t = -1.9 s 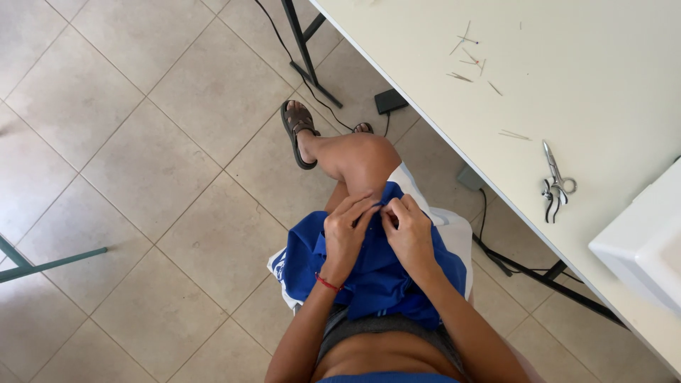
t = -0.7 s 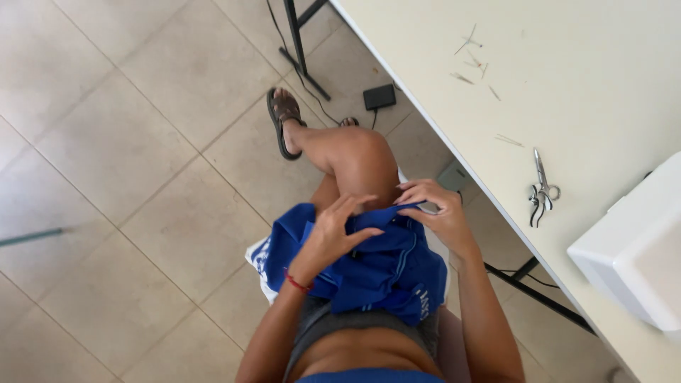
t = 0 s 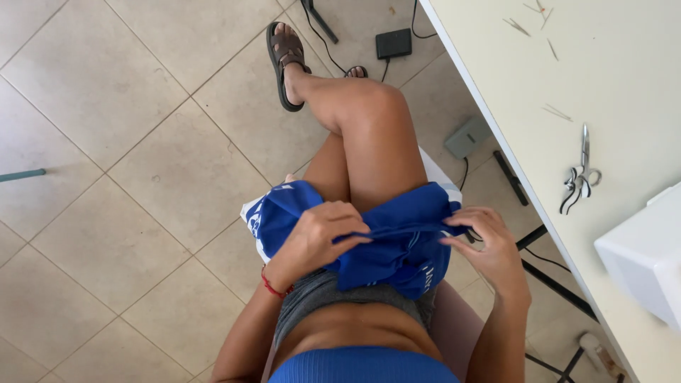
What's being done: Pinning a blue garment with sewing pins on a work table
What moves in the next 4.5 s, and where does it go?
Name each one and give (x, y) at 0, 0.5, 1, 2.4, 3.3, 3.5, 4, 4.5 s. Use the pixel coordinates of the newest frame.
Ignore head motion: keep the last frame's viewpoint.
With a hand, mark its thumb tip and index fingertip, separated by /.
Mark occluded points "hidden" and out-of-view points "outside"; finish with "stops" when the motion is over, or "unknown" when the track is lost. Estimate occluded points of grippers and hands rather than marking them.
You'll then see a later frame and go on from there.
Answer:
blue and white garment: (367, 243) (362, 246) (361, 251) hidden (416, 313) (414, 308) (423, 303) (423, 323)
left hand: (371, 236)/(369, 228) (357, 237)/(356, 218) (361, 232)/(363, 229) outside (323, 289)/(328, 299) (316, 289)/(331, 287) (376, 307)/(359, 297) (347, 307)/(334, 306)
right hand: (439, 238)/(448, 222) (389, 241)/(392, 238) (409, 248)/(410, 235) unknown

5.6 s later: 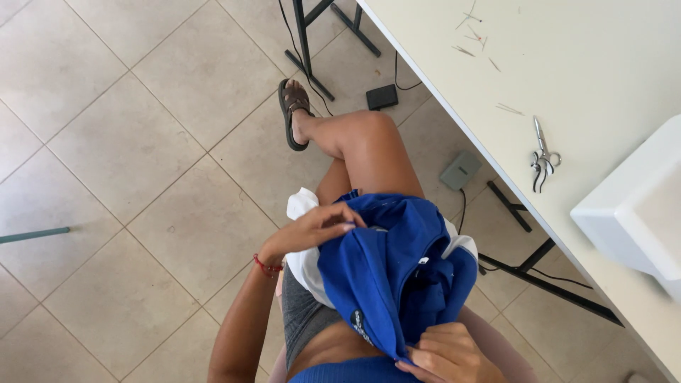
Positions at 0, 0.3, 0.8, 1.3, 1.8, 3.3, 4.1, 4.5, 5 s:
blue and white garment: (388, 271) (386, 271) (398, 278) hidden outside (398, 212) (402, 210) (416, 207) (405, 213)
left hand: (350, 224)/(351, 227) (336, 266)/(325, 261) (337, 267)/(329, 267) unknown
right hand: (394, 358)/(412, 361) (390, 361)/(415, 364) (474, 333)/(485, 334) unknown

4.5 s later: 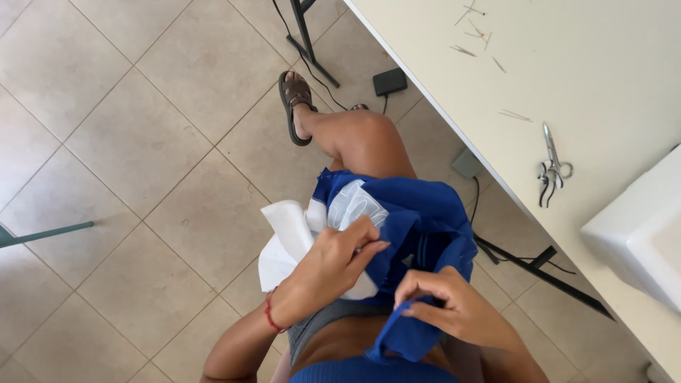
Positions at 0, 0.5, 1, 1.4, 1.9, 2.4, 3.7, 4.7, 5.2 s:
left hand: (380, 237)/(367, 242) (381, 247)/(378, 259) (373, 249)/(389, 249) (386, 267)/(387, 254) (383, 264)/(388, 253) (377, 267)/(369, 259) (397, 241)/(395, 235) (375, 234)/(374, 227) (369, 233)/(366, 227)
right hand: (397, 317)/(398, 320) (386, 253)/(397, 256) (388, 245)/(395, 252) (387, 249)/(400, 253) (388, 251)/(392, 250) (405, 236)/(408, 240) (400, 235)/(404, 233) (383, 230)/(393, 232) (380, 233)/(387, 234)

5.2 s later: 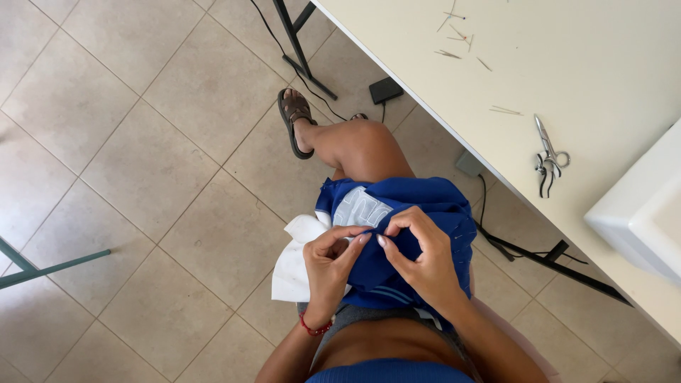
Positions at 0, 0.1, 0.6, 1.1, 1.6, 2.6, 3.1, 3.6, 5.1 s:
blue and white garment: (385, 245) (385, 245) (392, 239) (389, 225) (395, 231) (393, 254) (391, 247) (398, 244) (394, 247)
silver sewing pin: (453, 6) (453, 6) (453, 6) (458, 8) (468, 2) outside (361, 245) (371, 245) hidden
left hand: (370, 235)/(367, 230) (367, 235)/(364, 229) (363, 220)/(365, 217) (363, 214)/(363, 210) (369, 219)/(369, 215) (371, 230)/(372, 221) (358, 234)/(359, 227) (358, 236)/(360, 231) (358, 241)/(361, 235)
right hand: (380, 235)/(387, 236) (381, 233)/(388, 229) (471, 45)/(476, 39) (458, 14)/(462, 11) (467, 2)/(468, 4) outside (371, 248)/(369, 247) (380, 246)/(380, 244) (372, 258)/(380, 230)

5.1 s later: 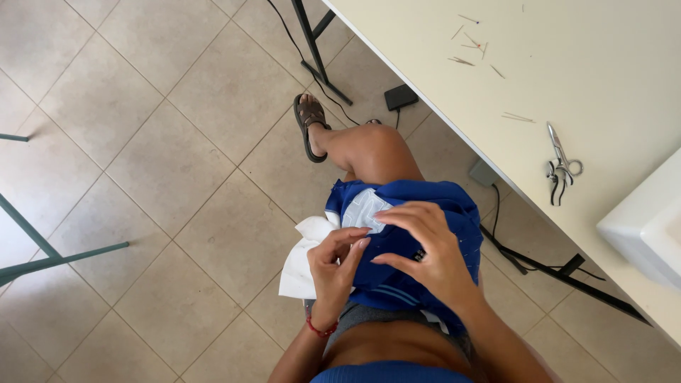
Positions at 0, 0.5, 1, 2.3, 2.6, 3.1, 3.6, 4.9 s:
blue and white garment: (396, 245) (397, 246) (397, 245) (397, 243) (396, 243) (396, 244) (395, 245) (393, 260)
left hand: (362, 238)/(365, 232) (380, 253)/(373, 243) (368, 243)/(371, 232) (361, 245)/(360, 239) (393, 260)/(369, 230) (371, 252)/(370, 242) (372, 243)/(371, 235) (370, 243)/(368, 237)
right hand: (374, 254)/(382, 227) (373, 240)/(374, 234) (380, 250)/(389, 243) (380, 245)/(388, 241) (380, 246)/(387, 244) (379, 246)/(382, 245) (432, 143)/(433, 141) (487, 45)/(488, 45)

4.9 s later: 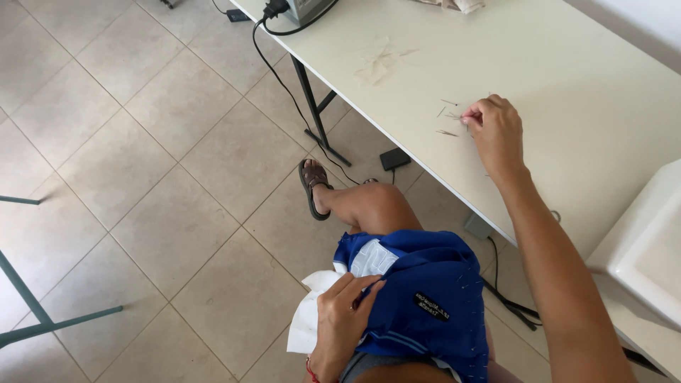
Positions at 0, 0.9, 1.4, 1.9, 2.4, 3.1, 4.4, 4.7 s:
blue and white garment: (404, 300) (428, 299) (430, 300) (419, 284) (428, 284) (431, 286) (411, 282) (411, 284)
orange-headed sewing pin: (456, 118) (486, 121) (492, 117) (377, 294) (381, 288) (379, 288) hidden hidden
right hand: (466, 119)/(467, 119) (481, 118)/(485, 118) (485, 132)/(479, 123) (377, 301)/(378, 298) (377, 295)/(380, 296) (378, 296)/(378, 294) (459, 274)/(470, 258) (455, 271)/(461, 259)

